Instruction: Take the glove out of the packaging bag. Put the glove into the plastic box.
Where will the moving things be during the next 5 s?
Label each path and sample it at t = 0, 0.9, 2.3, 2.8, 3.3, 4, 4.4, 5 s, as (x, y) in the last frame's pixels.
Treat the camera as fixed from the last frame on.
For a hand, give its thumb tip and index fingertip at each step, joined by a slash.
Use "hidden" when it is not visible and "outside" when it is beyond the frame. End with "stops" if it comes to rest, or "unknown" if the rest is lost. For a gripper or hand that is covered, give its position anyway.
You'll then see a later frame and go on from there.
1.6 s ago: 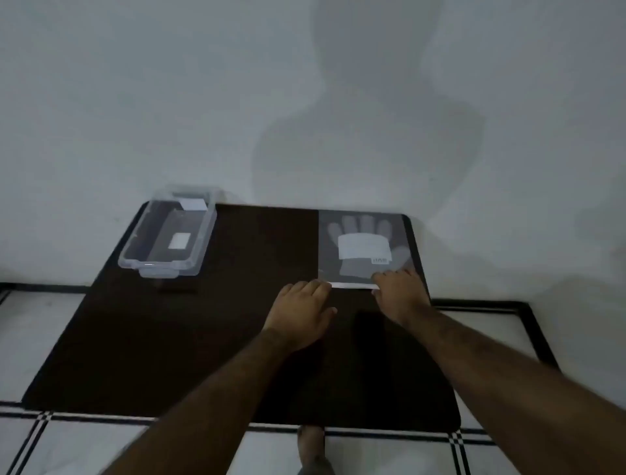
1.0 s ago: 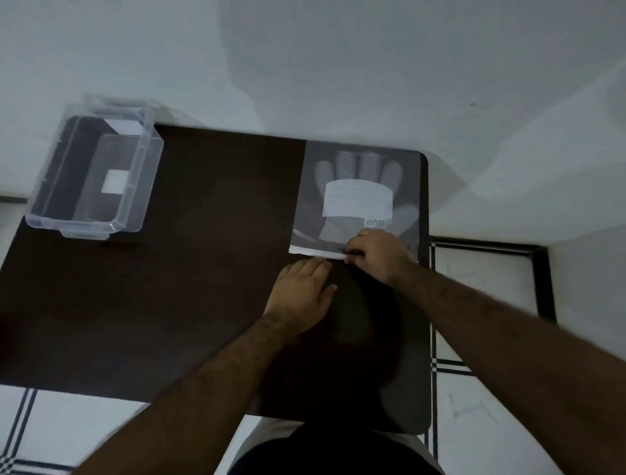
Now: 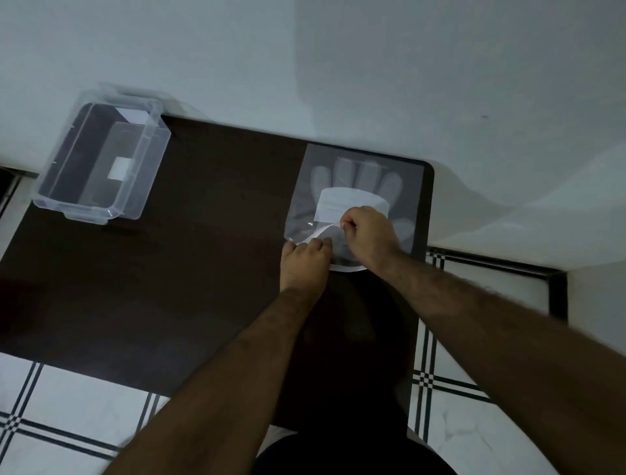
translucent zip packaging bag: (354, 204) (351, 203) (349, 205) (344, 212) (348, 211) (341, 218) stops
clear plastic glove: (352, 204) (348, 208) (343, 211) (332, 248) (324, 317) (301, 344) (306, 344) (306, 346)
left hand: (321, 258)/(323, 242) (336, 250)/(339, 242) (335, 255)/(336, 252) (332, 285)/(332, 291) (318, 361)/(314, 362) (271, 444)/(273, 392) (267, 436)/(278, 380) (227, 391)/(237, 374)
right hand: (347, 221)/(343, 227) (339, 223)/(339, 218) (333, 224)/(339, 213) (334, 230)/(335, 206) (331, 255)/(334, 235) (299, 387)/(305, 346) (307, 376)/(314, 335) (242, 421)/(265, 389)

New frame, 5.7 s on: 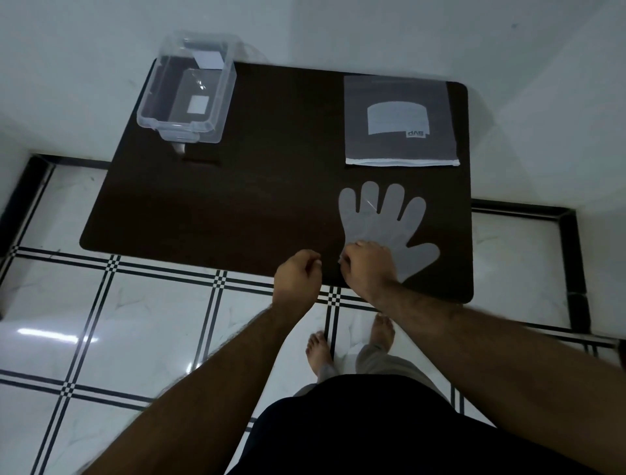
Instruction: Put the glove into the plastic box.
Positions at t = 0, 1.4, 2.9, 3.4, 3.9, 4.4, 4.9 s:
clear plastic glove: (381, 233) (381, 223) (394, 225) (427, 212) (464, 192) (442, 147) (377, 109)
clear plastic glove: hidden hidden (362, 224) (373, 227) (370, 242) stops
left hand: (314, 262)/(317, 256) (352, 249)/(350, 243) (389, 273)/(389, 249) (387, 273)/(392, 246) (421, 176)/(436, 109) (446, 97)/(434, 103) (368, 57)/(370, 63)
right hand: (340, 258)/(345, 258) (367, 240)/(364, 246) (417, 242)/(414, 239) (453, 206)/(446, 208) (462, 138)/(459, 158) (471, 48)/(459, 84) (403, 82)/(402, 68)

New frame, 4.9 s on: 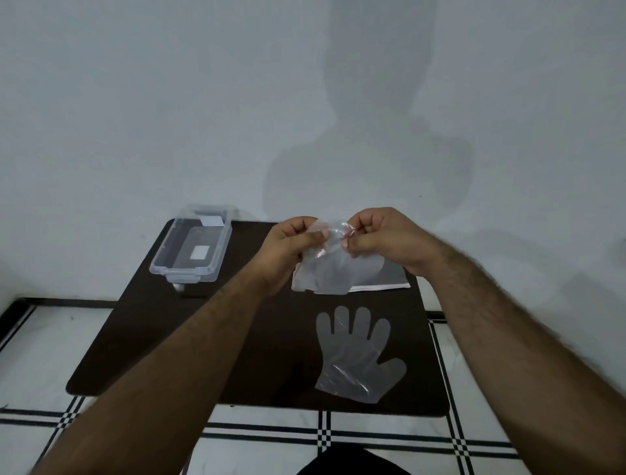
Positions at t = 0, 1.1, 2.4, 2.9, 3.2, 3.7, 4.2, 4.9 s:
clear plastic glove: (335, 262) (196, 218) (193, 229) (198, 242) (197, 242) (199, 245) stops
left hand: (326, 236)/(327, 237) (167, 195)/(167, 196) (174, 245)/(179, 243) (178, 258)/(181, 258) (175, 263)/(184, 262) (179, 263)/(181, 268) (183, 258)/(184, 259) (183, 245)/(187, 243)
right hand: (347, 248)/(346, 240) (217, 190)/(215, 188) (201, 242)/(204, 245) (210, 261)/(208, 261) (205, 264)/(206, 266) (207, 268)/(206, 267) (204, 265)/(204, 259) (208, 249)/(208, 239)

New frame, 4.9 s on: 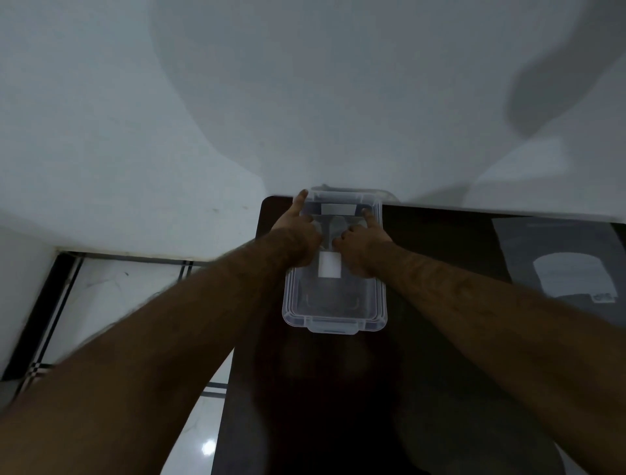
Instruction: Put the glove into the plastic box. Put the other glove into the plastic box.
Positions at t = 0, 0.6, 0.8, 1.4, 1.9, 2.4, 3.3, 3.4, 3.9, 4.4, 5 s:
clear plastic glove: (569, 463) (569, 463) (569, 463) (569, 463) outside (545, 432) (324, 207) (330, 192) (347, 187) (336, 248) (337, 255)
left hand: (304, 254)/(304, 245) (386, 339)/(381, 323) (481, 402)/(471, 387) outside outside (537, 454)/(542, 452) (289, 169)/(301, 163) (292, 150)/(301, 145) (306, 234)/(313, 225) (311, 270)/(315, 264) (310, 281)/(313, 274)
right hand: (347, 265)/(338, 242) (429, 364)/(412, 339) (497, 431)/(478, 402) outside outside outside/(625, 471) (371, 176)/(364, 166) (376, 163)/(371, 153) (378, 236)/(369, 230) (360, 271)/(355, 270) (357, 296)/(348, 288)

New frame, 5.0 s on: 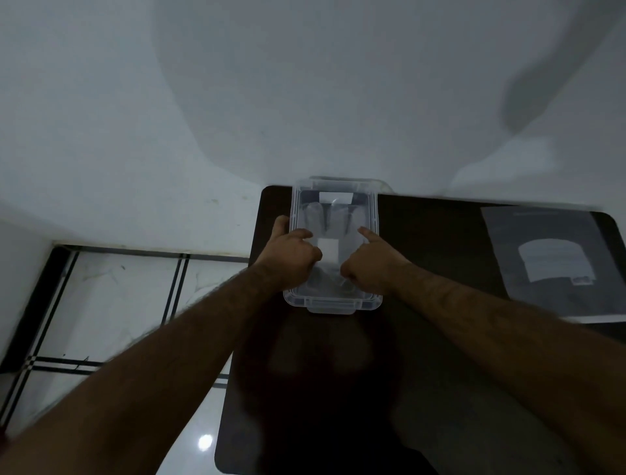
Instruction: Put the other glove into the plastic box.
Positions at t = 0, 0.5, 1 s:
left hand: (310, 265)/(312, 259) (319, 279)/(314, 278) (332, 293)/(308, 290)
right hand: (354, 279)/(346, 273) (365, 286)/(347, 279) (359, 288)/(355, 276)

